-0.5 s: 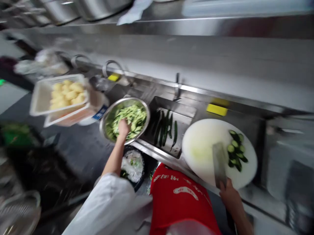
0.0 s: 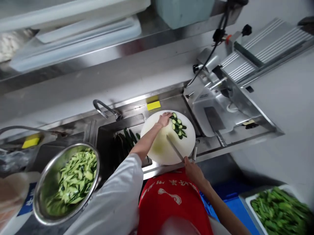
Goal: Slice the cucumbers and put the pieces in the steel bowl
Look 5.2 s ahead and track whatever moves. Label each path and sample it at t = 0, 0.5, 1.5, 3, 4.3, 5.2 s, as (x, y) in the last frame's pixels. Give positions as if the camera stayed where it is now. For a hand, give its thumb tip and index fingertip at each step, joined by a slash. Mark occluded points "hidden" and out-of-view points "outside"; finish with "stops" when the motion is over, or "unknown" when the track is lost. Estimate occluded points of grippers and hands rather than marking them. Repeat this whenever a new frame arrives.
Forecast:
steel cleaver: (176, 149) (181, 150) (169, 149) (168, 152) (168, 154) (170, 156)
cucumber chunk: (171, 116) (165, 122) (163, 148) (162, 149) (161, 149) hidden
left hand: (168, 120)/(173, 116) (165, 127)/(165, 122) (162, 149)/(165, 148) (161, 151)/(164, 148) (161, 152)/(164, 149) (149, 142)/(151, 139)
right hand: (187, 165)/(185, 161) (190, 164)/(188, 163) (179, 161)/(180, 160) (180, 163)/(181, 163) (180, 164)/(182, 164) (184, 167)/(185, 166)

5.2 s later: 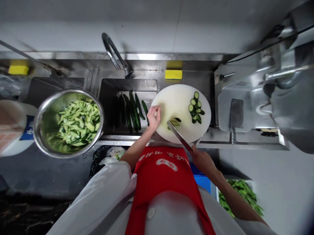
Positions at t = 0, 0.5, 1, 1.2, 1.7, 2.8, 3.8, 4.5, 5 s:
steel cleaver: (179, 136) (179, 135) (176, 130) (179, 131) (177, 134) (173, 131) stops
cucumber chunk: (191, 108) (193, 109) (164, 125) stops
left hand: (163, 115)/(165, 113) (190, 111)/(195, 109) (168, 125)/(164, 119) (167, 124)/(165, 120) (169, 127)/(170, 128) (167, 127)/(170, 127) (166, 128)/(168, 127) stops
right hand: (191, 151)/(191, 150) (189, 150)/(189, 149) (186, 146)/(186, 147) (186, 145)/(187, 146) (187, 152)/(186, 148) (182, 147)/(182, 147) (182, 149)/(181, 148) (181, 149)/(180, 147) (180, 147)/(180, 146)

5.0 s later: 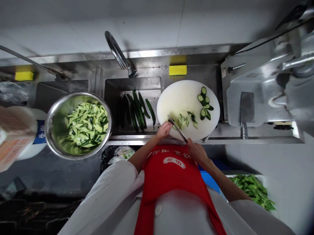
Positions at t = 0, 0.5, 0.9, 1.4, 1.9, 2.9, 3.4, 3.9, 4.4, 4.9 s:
steel cleaver: (179, 131) (179, 131) (177, 128) (178, 136) (188, 129) (179, 129) (179, 127) (176, 127) stops
cucumber chunk: hidden hidden (200, 98) (201, 98) (172, 101) (173, 122) (173, 123) (172, 123) stops
left hand: (171, 128)/(174, 126) (171, 127)/(174, 126) (171, 128)/(173, 128) (202, 102)/(208, 103) (174, 103)/(174, 104) (173, 124)/(176, 123) (171, 124)/(174, 123) (171, 124)/(174, 123) stops

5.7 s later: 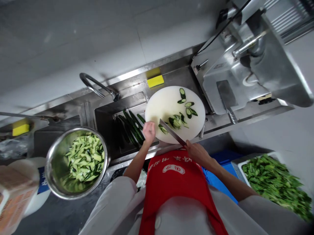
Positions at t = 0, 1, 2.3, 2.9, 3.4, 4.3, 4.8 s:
steel cleaver: (173, 133) (175, 131) (171, 135) (170, 134) (171, 135) (171, 140) (174, 126)
cucumber chunk: (183, 97) (155, 117) (161, 129) (161, 129) (161, 130) hidden hidden
cucumber chunk: (182, 92) (182, 92) (182, 92) (182, 92) (182, 92) (182, 92) (160, 100)
left hand: (153, 122)/(155, 122) (158, 119)/(157, 119) (161, 131)/(163, 130) (160, 132)/(163, 129) (160, 133)/(163, 131) (175, 97)/(181, 94) (160, 104)/(161, 100)
right hand: (186, 146)/(187, 146) (186, 145)/(187, 145) (186, 146)/(184, 146) (185, 146)/(185, 146) (185, 147)/(185, 146) (187, 148)/(186, 149) (184, 138)/(184, 139)

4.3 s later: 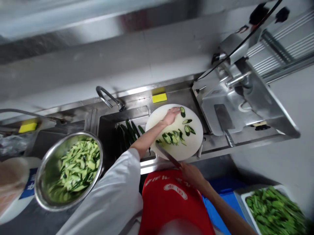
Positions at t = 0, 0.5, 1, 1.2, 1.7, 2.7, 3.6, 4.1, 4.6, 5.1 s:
steel cleaver: (168, 155) (171, 142) (169, 144) (169, 145) (168, 146) (167, 146) (167, 147) (166, 144) (167, 155) (171, 142)
cucumber chunk: (183, 112) (161, 116) (162, 141) (163, 142) (162, 141) (162, 141) (161, 142) hidden hidden hidden
cucumber chunk: (187, 121) (187, 121) (187, 121) (187, 121) (187, 121) (187, 121) (187, 121) (187, 121) (189, 120) (159, 118)
left hand: (175, 115)/(181, 113) (161, 119)/(162, 116) (162, 141)/(164, 141) (162, 142)/(165, 141) (162, 142)/(165, 141) (161, 143)/(163, 142) (160, 144)/(163, 143) (160, 144)/(163, 144) (186, 120)/(188, 121) (161, 122)/(161, 120)
right hand: (182, 167)/(182, 167) (180, 156)/(180, 157) (181, 160)/(180, 159) (182, 162)/(180, 161) (179, 161)/(179, 161) (177, 160)/(178, 160) (176, 160)/(177, 160) (176, 159)/(178, 160) (175, 166)/(176, 165) (180, 160)/(178, 158)

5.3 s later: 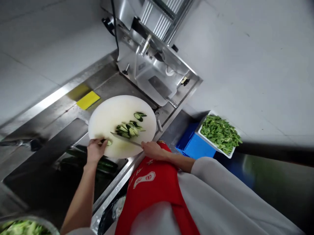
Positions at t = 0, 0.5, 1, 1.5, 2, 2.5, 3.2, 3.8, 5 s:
steel cleaver: (127, 140) (127, 145) (130, 145) (127, 147) (126, 146) (128, 147) (127, 148) (126, 148) (131, 143)
cucumber chunk: (106, 142) (114, 148) (119, 147) (119, 148) (118, 148) (118, 149) hidden hidden hidden
cucumber chunk: (138, 117) (138, 117) (138, 117) (138, 117) (138, 117) (138, 117) (138, 117) (138, 117) (99, 139)
left hand: (106, 140)/(103, 139) (113, 149)/(116, 145) (119, 147)/(121, 146) (119, 147)/(121, 144) (118, 149)/(121, 146) (118, 149)/(121, 146) (117, 150)/(121, 147) (118, 152)/(122, 148) (105, 137)/(100, 133)
right hand: (145, 148)/(143, 147) (144, 151)/(146, 150) (146, 150)/(147, 150) (147, 151)/(145, 150) (144, 152)/(144, 151) (144, 153)/(145, 153) (142, 155)/(144, 153) (141, 154)/(144, 153) (146, 148)/(147, 148)

